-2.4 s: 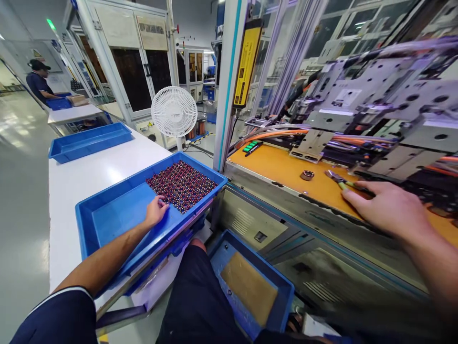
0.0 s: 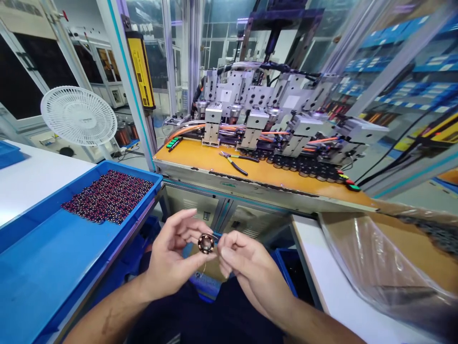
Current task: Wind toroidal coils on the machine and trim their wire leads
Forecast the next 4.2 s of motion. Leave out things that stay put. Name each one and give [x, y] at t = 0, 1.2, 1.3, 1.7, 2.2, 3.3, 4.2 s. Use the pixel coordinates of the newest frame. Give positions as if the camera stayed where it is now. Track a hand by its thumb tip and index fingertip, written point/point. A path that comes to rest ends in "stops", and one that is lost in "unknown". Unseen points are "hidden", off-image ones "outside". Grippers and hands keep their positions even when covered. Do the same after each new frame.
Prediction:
copper-wound ring coil with wire leads: [206, 244] [216, 263] [219, 267] [224, 281] [217, 271] [215, 277] [218, 282]
left hand: [214, 256]/[200, 213] [221, 276]/[223, 252] [223, 279]/[227, 256] [228, 296]/[233, 271] [222, 288]/[227, 263] [225, 307]/[228, 269] [218, 307]/[231, 275]
right hand: [222, 248]/[225, 257] [232, 262]/[243, 273] [231, 263]/[241, 272] [236, 273]/[236, 258] [233, 256]/[241, 271] [232, 284]/[239, 304] [237, 291]/[231, 292]

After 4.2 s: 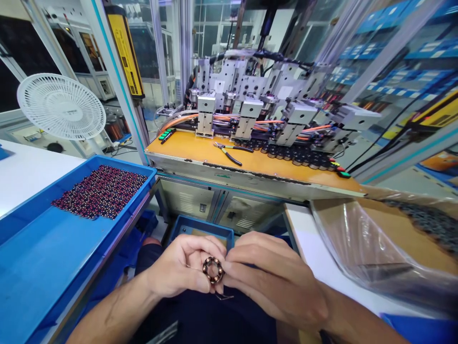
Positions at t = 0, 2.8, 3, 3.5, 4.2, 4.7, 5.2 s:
copper-wound ring coil with wire leads: [213, 270] [212, 251] [209, 246] [215, 239] [213, 236] [214, 241] [217, 237]
left hand: [209, 294]/[223, 262] [209, 264]/[210, 250] [205, 272]/[194, 251] [214, 247]/[216, 234] [216, 251]/[211, 236] [206, 245]/[205, 237] [223, 252]/[221, 227]
right hand: [229, 277]/[222, 279] [227, 250]/[225, 262] [227, 234]/[228, 250] [231, 237]/[232, 252] [223, 242]/[226, 257] [216, 250]/[208, 243] [225, 245]/[220, 240]

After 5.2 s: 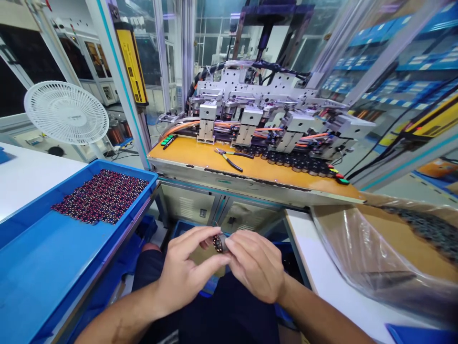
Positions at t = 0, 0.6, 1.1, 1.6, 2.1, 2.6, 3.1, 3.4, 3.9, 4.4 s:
copper-wound ring coil with wire leads: [220, 244] [218, 245] [215, 251] [206, 246] [182, 232] [193, 230] [195, 232] [196, 232] [197, 236] [198, 242]
green and black cutting pliers: [228, 157] [228, 157] [228, 157] [228, 157] [227, 163] [230, 265] [221, 270] [222, 268] [227, 261] [230, 274]
left hand: [226, 258]/[224, 233] [222, 258]/[224, 240] [217, 258]/[227, 252] [204, 257]/[213, 253] [181, 242]/[186, 238] [194, 240]/[197, 233] [193, 242]/[199, 237] [196, 241]/[202, 237] [196, 247]/[201, 242] [193, 253]/[186, 243]
right hand: [228, 251]/[223, 246] [231, 249]/[229, 255] [246, 270]/[228, 258] [227, 184]/[230, 186] [223, 172]/[229, 166] [232, 290]/[222, 253] [228, 302]/[215, 255] [227, 296]/[213, 253] [228, 289]/[218, 252] [248, 317]/[233, 262]

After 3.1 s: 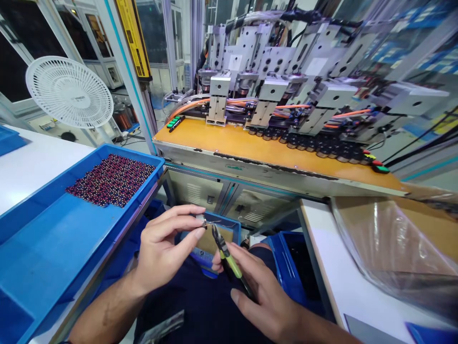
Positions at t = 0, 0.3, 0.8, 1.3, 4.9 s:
copper-wound ring coil with wire leads: [202, 221] [203, 221] [204, 225] [205, 231] hidden
green and black cutting pliers: [229, 260] [230, 258] [237, 252] [238, 266] outside
left hand: [200, 231]/[207, 227] [203, 230]/[209, 227] [203, 236]/[208, 232] [199, 241]/[191, 232] outside
right hand: [235, 291]/[223, 245] [234, 285]/[221, 243] [236, 279]/[226, 242] [256, 309]/[244, 255] outside

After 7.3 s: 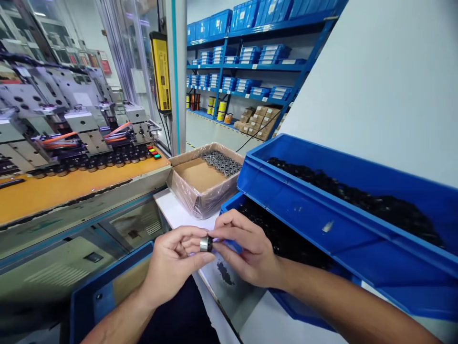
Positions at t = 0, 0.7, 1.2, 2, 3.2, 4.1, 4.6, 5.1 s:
silver metal stator core: [205, 245] [200, 255] [198, 260] [196, 259] [199, 266] [181, 263] [171, 260] [162, 257]
black plastic end cap: [210, 244] [207, 256] [204, 262] [202, 260] [205, 266] hidden hidden [158, 257]
left hand: [215, 258]/[208, 234] [213, 274]/[204, 243] [210, 278]/[202, 247] [207, 278]/[200, 247] [214, 283]/[201, 257] [186, 281]/[184, 265] unknown
right hand: [218, 244]/[207, 237] [212, 258]/[204, 251] [210, 262]/[201, 257] [207, 264]/[201, 254] [209, 277]/[201, 262] unknown

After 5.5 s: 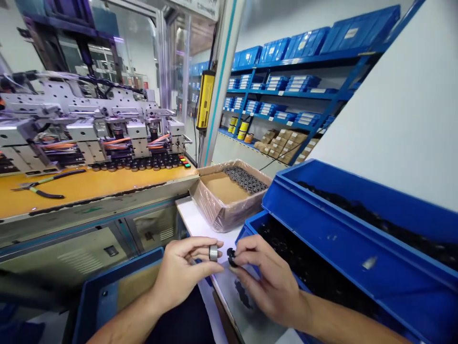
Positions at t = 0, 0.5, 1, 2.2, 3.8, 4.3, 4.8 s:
silver metal stator core: [214, 253] [222, 259] [227, 267] [231, 260] hidden hidden hidden
black plastic end cap: [210, 253] [218, 259] [223, 266] hidden hidden hidden hidden
black plastic end cap: [232, 257] [232, 260] [235, 269] [230, 253] hidden hidden hidden
left hand: [224, 270]/[220, 243] [232, 277]/[232, 247] [234, 289]/[236, 253] [224, 255]/[230, 239] [213, 180]/[214, 176] [238, 180]/[235, 177] [234, 194]/[240, 187]
right hand: [235, 265]/[232, 265] [239, 265]/[233, 254] [240, 271]/[239, 264] [237, 263]/[233, 254] unknown

